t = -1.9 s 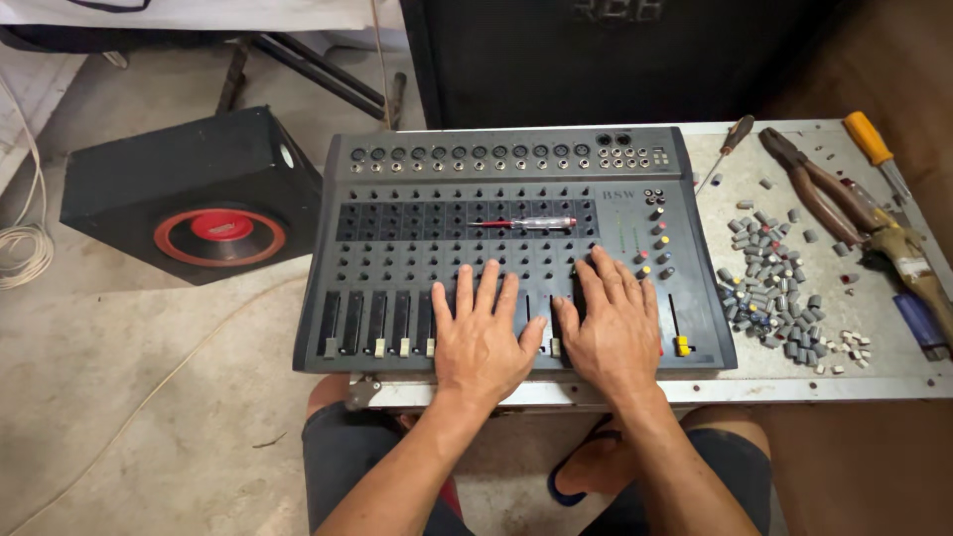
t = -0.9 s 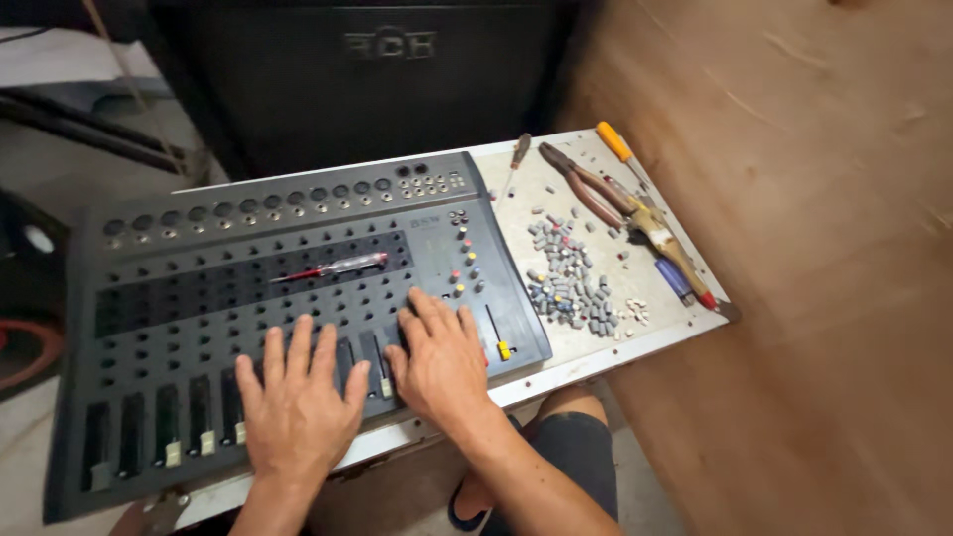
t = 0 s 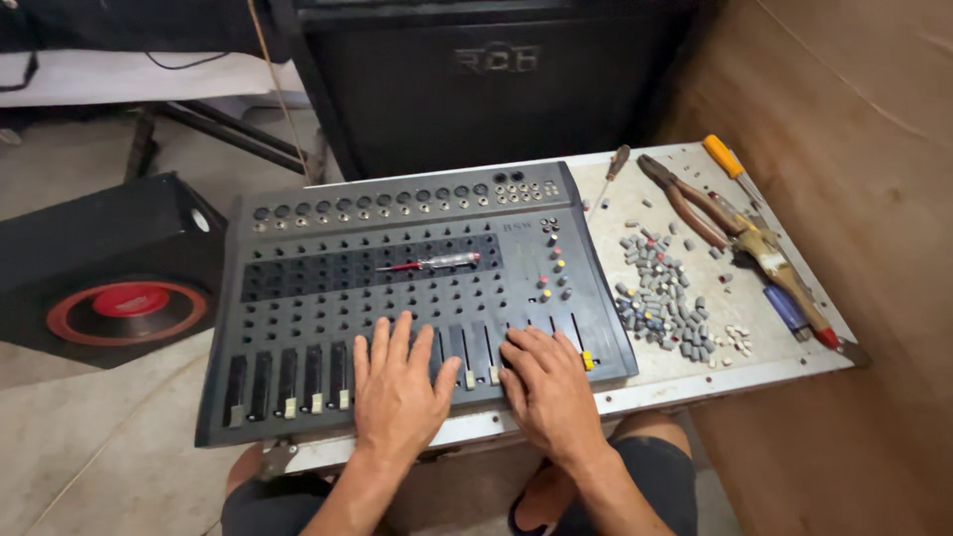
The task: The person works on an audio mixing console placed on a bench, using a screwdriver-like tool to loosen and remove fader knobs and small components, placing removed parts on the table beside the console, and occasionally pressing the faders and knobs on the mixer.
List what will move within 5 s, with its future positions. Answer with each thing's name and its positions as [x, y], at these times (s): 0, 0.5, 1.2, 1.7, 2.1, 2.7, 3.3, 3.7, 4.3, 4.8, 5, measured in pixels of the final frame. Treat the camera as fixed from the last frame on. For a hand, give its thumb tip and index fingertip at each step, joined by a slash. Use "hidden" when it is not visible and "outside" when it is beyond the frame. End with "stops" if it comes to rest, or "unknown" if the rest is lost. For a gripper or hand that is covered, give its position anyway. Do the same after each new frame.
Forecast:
clear and red tester screwdriver: [429, 264] [429, 264] [429, 264] [429, 264] [429, 264] [429, 264] [429, 264] [398, 274] [425, 255] [491, 392] [473, 408]
small white button cap: hidden hidden hidden hidden [706, 356] [608, 391] [563, 391] [409, 362] [344, 379] [365, 361] [379, 380]
left hand: [455, 363]/[425, 329] [459, 375]/[436, 343] [502, 425]/[487, 388] [567, 424]/[556, 389] [578, 427]/[570, 399] [570, 409]/[573, 394] [554, 400]/[561, 384] [401, 367]/[412, 358] [333, 390]/[347, 371] [362, 372]/[369, 353] [370, 390]/[380, 369]
right hand: [504, 375]/[506, 347] [514, 385]/[520, 356] [600, 405]/[601, 390] [729, 379]/[738, 367] [709, 366]/[712, 362] [614, 406]/[617, 382] [573, 396]/[573, 382] [455, 286]/[452, 274] [451, 271]/[459, 263] [543, 412]/[551, 398] [527, 429]/[534, 407]

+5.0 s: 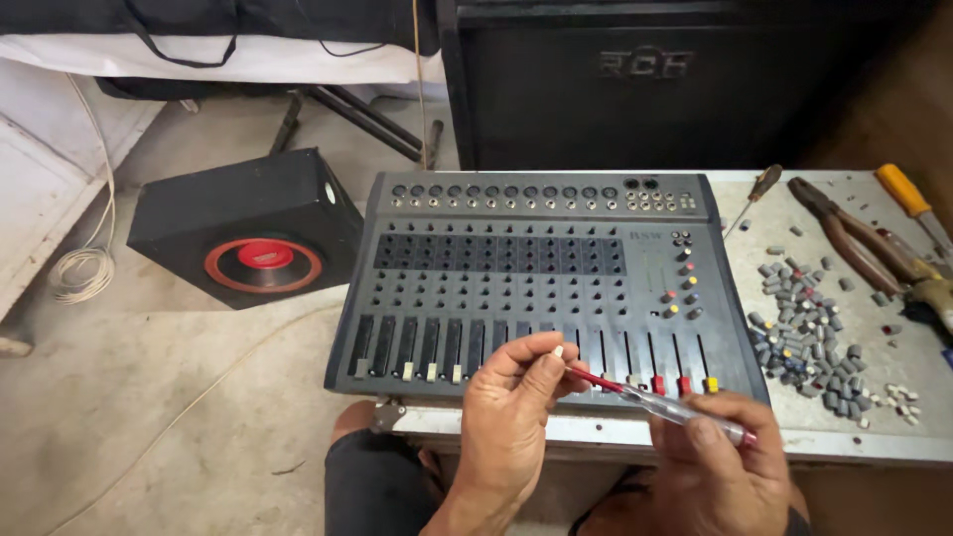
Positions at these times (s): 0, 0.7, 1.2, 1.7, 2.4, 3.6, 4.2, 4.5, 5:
clear and red tester screwdriver: [643, 399] [718, 454] [708, 481] [711, 481] [722, 494] [764, 472] [709, 484] [705, 488] [729, 468]
small white button cap: [557, 351] [582, 374] [591, 390] [600, 394] [626, 392] [608, 372] [627, 387] [628, 390] [623, 395]
left hand: [549, 359]/[557, 341] [572, 386]/[577, 370] [576, 391]/[594, 382] [584, 390]/[604, 386] [610, 389]/[627, 384] [594, 373]/[611, 368] [606, 386]/[627, 378] [606, 387]/[626, 382] [604, 389]/[622, 392]
right hand: [703, 433]/[712, 411] [691, 452]/[689, 422] [678, 468]/[689, 442] [680, 475]/[669, 428] [667, 450]/[688, 432] [721, 442]/[722, 416] [662, 442]/[683, 426] [657, 441]/[679, 427] [680, 442]/[691, 428]

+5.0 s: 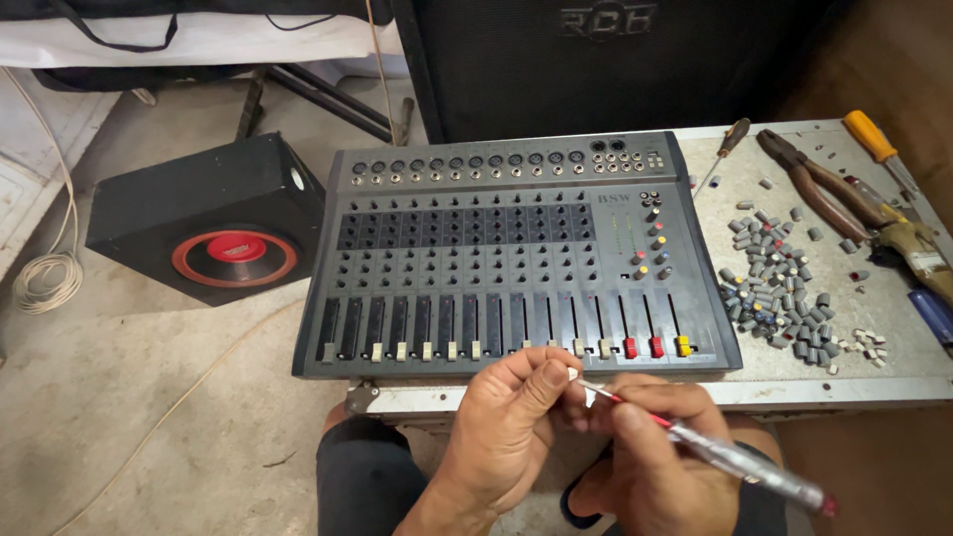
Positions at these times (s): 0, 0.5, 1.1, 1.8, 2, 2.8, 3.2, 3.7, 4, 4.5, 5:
clear and red tester screwdriver: [688, 436] [664, 457] [658, 468] [678, 450] [675, 452] [657, 460] [696, 455] [661, 457] [662, 459] [658, 453] [684, 436]
small white button cap: [572, 374] [569, 372] [572, 376] [562, 361] [568, 364] [577, 371] [563, 361] [565, 365] [568, 368] [573, 370] [551, 358]
left hand: [552, 369]/[572, 370] [553, 372]/[567, 365] [563, 378]/[576, 368] [547, 365]/[556, 355] [552, 368]/[562, 353] [560, 371]/[579, 362] [546, 361]/[560, 352] [550, 367]/[561, 355] [550, 371]/[559, 362] [558, 372]/[572, 363] [538, 362]/[550, 346]
right hand: [629, 417]/[640, 402] [606, 416]/[622, 404] [595, 415]/[614, 403] [619, 416]/[637, 402] [613, 414]/[631, 399] [596, 412]/[616, 402] [635, 417]/[649, 408] [601, 417]/[613, 399] [603, 415]/[617, 401] [598, 411]/[609, 397] [622, 409]/[631, 391]

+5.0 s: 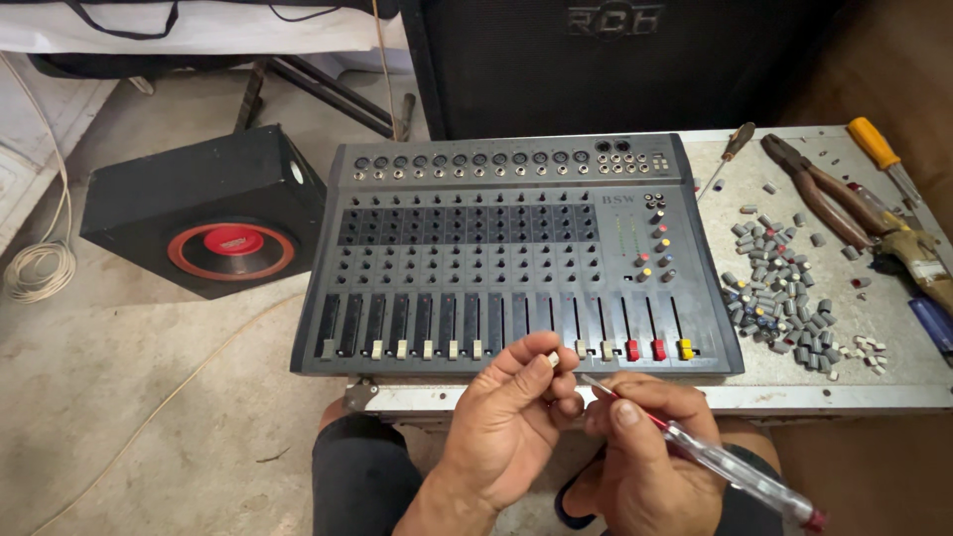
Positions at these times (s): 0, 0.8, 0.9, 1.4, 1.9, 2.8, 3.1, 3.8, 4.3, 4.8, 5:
clear and red tester screwdriver: [686, 441] [666, 446] [665, 445] [649, 445] [662, 440] [683, 416] [709, 425] [665, 439] [657, 438] stops
small white button cap: [552, 359] [565, 362] [565, 364] [565, 367] [565, 370] [575, 375] [531, 345] [552, 359] [555, 361] stops
left hand: [539, 363]/[552, 347] [550, 362]/[559, 351] [551, 363]/[560, 354] [549, 366]/[558, 356] [558, 370]/[568, 365] [570, 374]/[579, 375] [523, 345]/[539, 346] [535, 362]/[548, 352] [537, 363]/[554, 353] stops
right hand: [623, 412]/[633, 394] [599, 406]/[612, 395] [601, 407]/[614, 396] [587, 406]/[601, 392] [593, 406]/[603, 389] [616, 393]/[611, 390] [631, 396]/[628, 389] [597, 401]/[614, 385] [589, 401]/[605, 386] [594, 395]/[608, 375] [589, 397]/[599, 379]

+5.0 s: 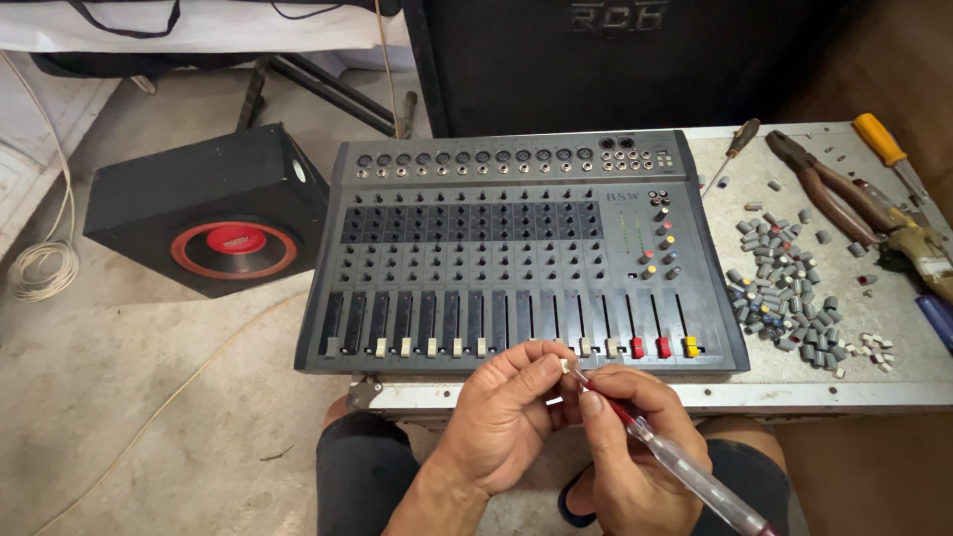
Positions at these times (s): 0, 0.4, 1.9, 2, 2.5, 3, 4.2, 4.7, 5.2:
clear and red tester screwdriver: [658, 444] [653, 444] [662, 446] [663, 445] [657, 439] [677, 426] [655, 435] [671, 420] [656, 433]
small white button cap: [564, 365] [562, 366] [561, 371] [561, 371] [556, 370] [540, 356] [561, 363] [545, 349] [553, 359]
left hand: [545, 361]/[562, 359] [546, 361]/[562, 363] [547, 372]/[565, 372] [549, 373]/[567, 371] [546, 371]/[561, 370] [522, 354]/[546, 360] [545, 360]/[561, 373] [527, 345]/[552, 347] [539, 363]/[561, 350]
right hand: [592, 400]/[602, 383] [584, 401]/[593, 386] [593, 408]/[605, 400] [596, 407]/[607, 402] [589, 403]/[597, 396] [616, 399]/[621, 384] [585, 396]/[593, 388] [603, 395]/[615, 383] [591, 394]/[603, 384]

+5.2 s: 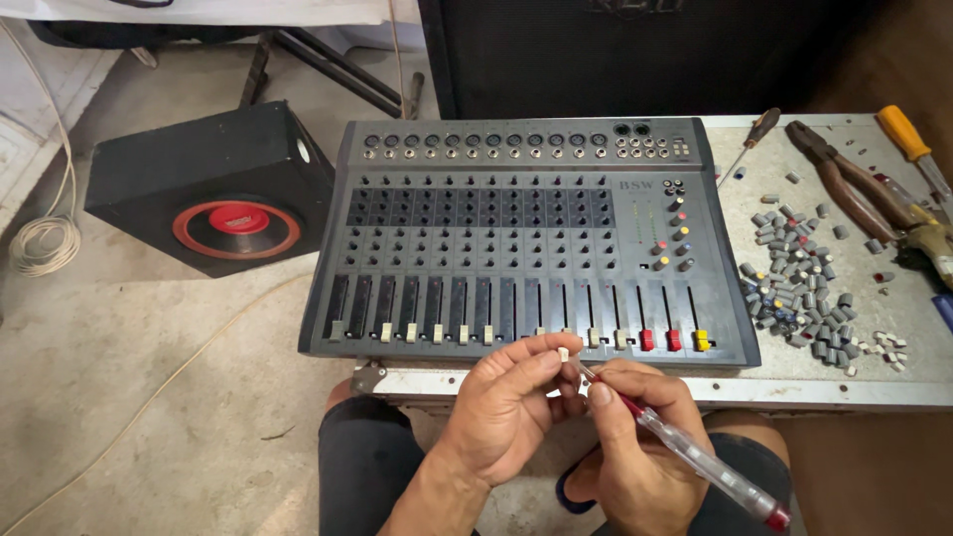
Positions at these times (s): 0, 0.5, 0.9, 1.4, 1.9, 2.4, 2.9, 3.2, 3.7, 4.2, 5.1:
clear and red tester screwdriver: [667, 433] [667, 428] [671, 429] [659, 396] [744, 428] [705, 434] [731, 434] [722, 436] [711, 436] [712, 436] [706, 427]
small white button cap: [563, 354] [567, 357] [572, 363] [567, 359] [542, 330] [578, 356] [572, 358] [577, 364] [581, 361] [581, 365] [641, 387]
left hand: [548, 358]/[572, 345] [556, 361]/[575, 350] [563, 366]/[584, 359] [552, 353]/[568, 349] [530, 331]/[546, 323] [566, 362]/[578, 348] [561, 365]/[573, 353] [568, 371]/[575, 357] [568, 368]/[582, 352] [573, 372]/[576, 361] [634, 388]/[639, 383]
right hand: [601, 392]/[614, 382] [601, 389]/[610, 383] [599, 388]/[610, 381] [608, 373]/[602, 360] [689, 410]/[695, 399] [647, 402]/[654, 391] [676, 399]/[677, 389] [675, 394]/[686, 375] [682, 401]/[673, 373] [675, 401]/[665, 383] [657, 400]/[656, 386]

